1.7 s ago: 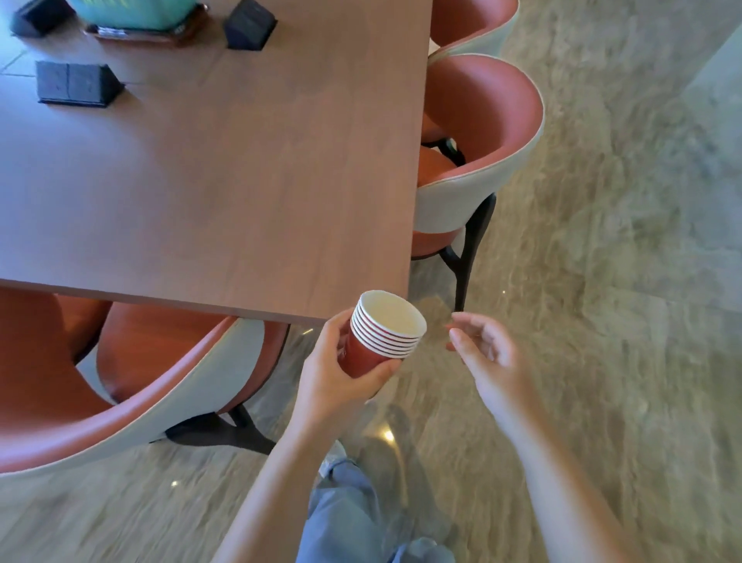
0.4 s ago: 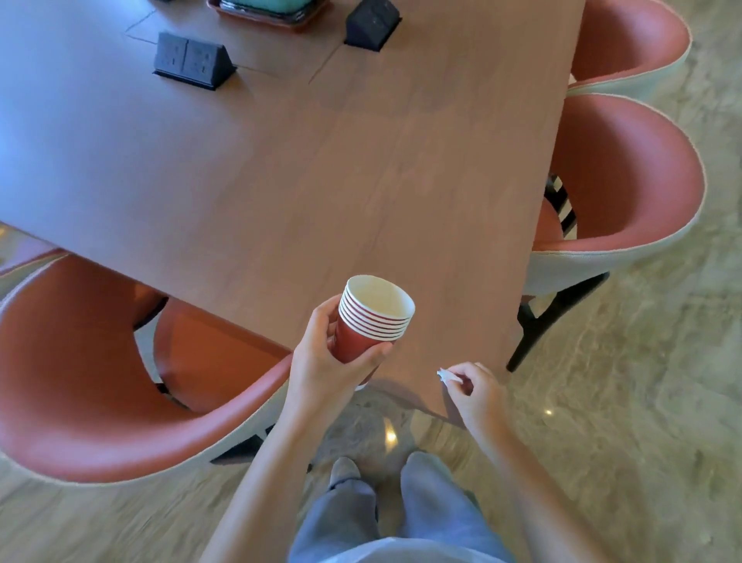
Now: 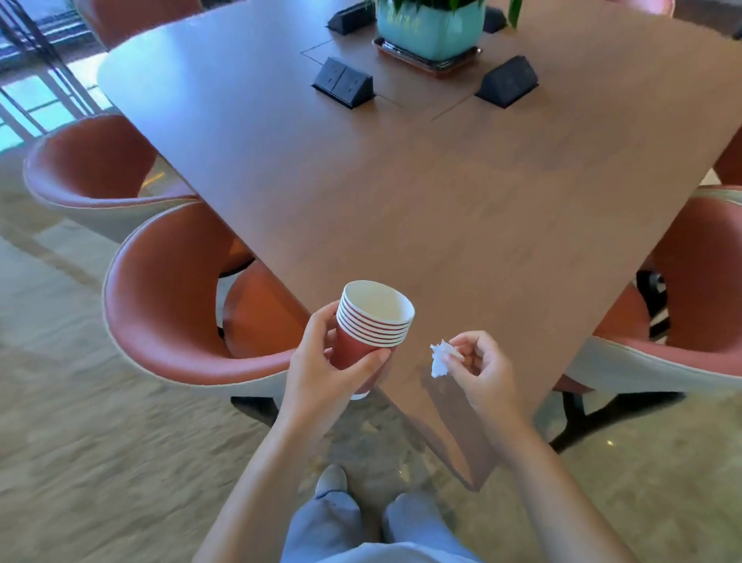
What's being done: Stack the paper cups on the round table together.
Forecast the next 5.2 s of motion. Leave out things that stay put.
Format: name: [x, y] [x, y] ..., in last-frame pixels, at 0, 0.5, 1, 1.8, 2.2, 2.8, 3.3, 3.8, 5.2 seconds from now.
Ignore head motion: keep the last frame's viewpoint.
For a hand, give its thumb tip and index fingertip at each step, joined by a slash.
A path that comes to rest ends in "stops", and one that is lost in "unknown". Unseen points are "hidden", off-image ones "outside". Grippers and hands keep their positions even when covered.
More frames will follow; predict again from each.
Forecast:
stack of red paper cups: [369, 331] [259, 387] outside hidden hidden hidden hidden hidden hidden
crumpled white tissue: [443, 359] [353, 344] [139, 500] hidden outside outside hidden outside outside
left hand: [387, 353]/[355, 303] [295, 406]/[231, 361] outside unknown
right hand: [445, 352]/[446, 349] [349, 342]/[350, 336] [135, 502]/[118, 517] unknown

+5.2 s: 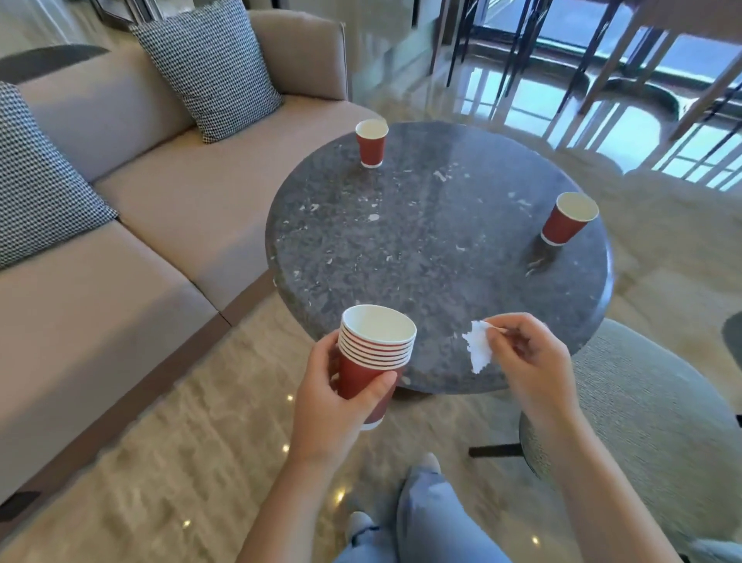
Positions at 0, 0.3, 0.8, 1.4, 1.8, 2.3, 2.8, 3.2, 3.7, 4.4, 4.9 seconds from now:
stack of red paper cups: [373, 360] [402, 259] [443, 202] [463, 196] [482, 193] [489, 190] [485, 197] [471, 203] [449, 201] [457, 198] [467, 190]
crumpled white tissue: [479, 345] [497, 272] [506, 261] [500, 272] stops
red paper cup: [567, 219] [567, 219] [567, 219] [567, 219] [567, 219] [570, 218] [570, 221] [539, 207] [508, 163] [485, 184] [484, 186]
left hand: [396, 381]/[356, 333] [423, 275]/[389, 240] [459, 211]/[430, 187] [475, 205]/[456, 182] [492, 205]/[478, 178] [500, 198]/[481, 179] [494, 207]/[476, 184] [478, 218]/[466, 186] [459, 221]/[444, 184] [469, 218]/[452, 175] [477, 212]/[459, 166]
right hand: [483, 332]/[483, 330] [502, 263]/[501, 255] [512, 254]/[513, 247] [519, 259]/[521, 254] [561, 230]/[570, 228] [559, 212]/[603, 205] [557, 212]/[597, 205] [535, 200]/[568, 189] [518, 158]/[535, 141] [493, 177]/[497, 162] [489, 187]/[490, 168]

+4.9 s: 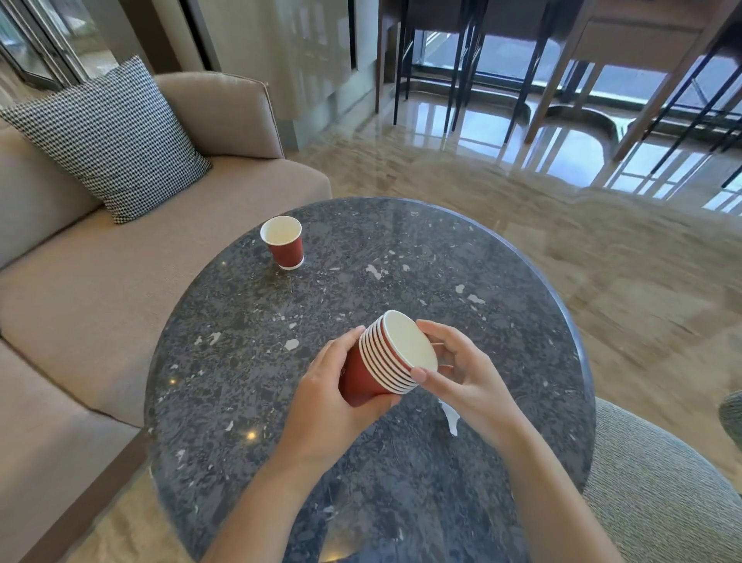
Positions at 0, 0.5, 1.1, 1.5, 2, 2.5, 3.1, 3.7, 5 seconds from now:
stack of red paper cups: [381, 361] [372, 364] [248, 329] [203, 280] [185, 239] [202, 242] [200, 244] [226, 259] [328, 313]
red paper cup: [283, 243] [283, 243] [283, 243] [283, 243] [283, 243] [285, 239] [286, 242] [303, 265] [408, 289]
left hand: [398, 397]/[368, 325] [390, 399]/[356, 328] [266, 356]/[232, 310] [216, 300]/[193, 262] [188, 253]/[180, 228] [211, 259]/[193, 228] [203, 255]/[196, 233] [229, 280]/[217, 243] [329, 344]/[325, 285]
right hand: [408, 372]/[411, 326] [391, 373]/[398, 327] [310, 313]/[319, 282] [274, 268]/[293, 243] [262, 239]/[293, 218] [264, 239]/[299, 212] [264, 243]/[298, 217] [277, 266]/[316, 241] [386, 297]/[437, 258]

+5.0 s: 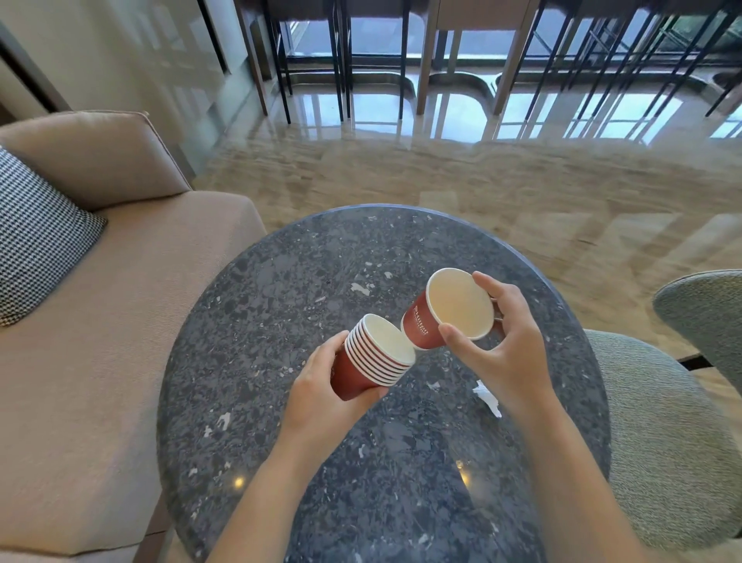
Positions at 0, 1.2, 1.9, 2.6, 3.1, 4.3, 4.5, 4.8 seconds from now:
stack of red paper cups: [370, 358] [449, 363] [467, 380] [440, 400] [439, 410] outside outside outside
crumpled white tissue: [487, 398] [487, 398] [487, 398] [487, 398] [486, 397] [411, 495] outside outside
red paper cup: [448, 310] [486, 334] [487, 360] hidden hidden hidden hidden hidden
left hand: [386, 389]/[353, 330] [479, 394]/[440, 327] [493, 416]/[450, 354] [463, 431]/[414, 382] [462, 437]/[413, 391] outside outside outside
right hand: [440, 329]/[467, 273] [489, 353]/[485, 307] [488, 382]/[478, 337] [491, 391]/[491, 374] [486, 407]/[481, 399] [418, 501]/[420, 511] outside outside

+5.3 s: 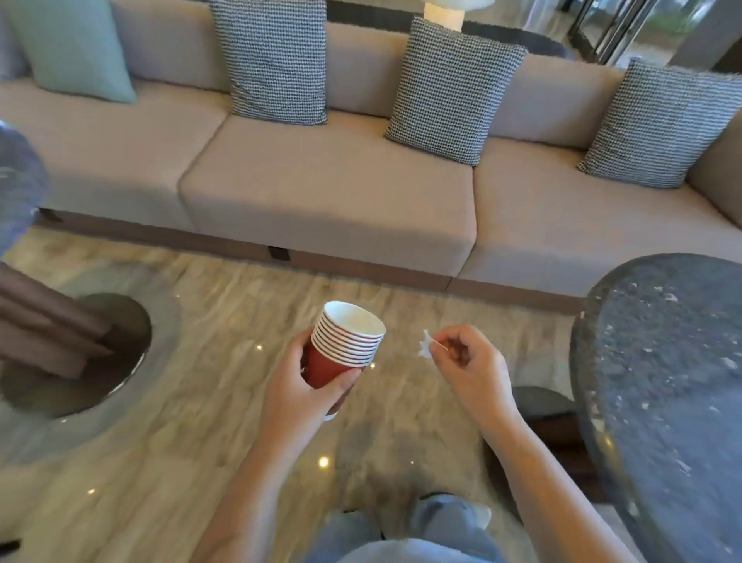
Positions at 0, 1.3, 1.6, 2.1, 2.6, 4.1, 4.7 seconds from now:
stack of red paper cups: [342, 352] outside outside outside outside outside outside
crumpled white tissue: [427, 345] [50, 175] outside outside outside outside outside
left hand: [361, 374]/[328, 334] [39, 253]/outside outside outside outside outside outside
right hand: [428, 345]/[432, 342] [92, 194]/[76, 185] outside outside outside outside outside

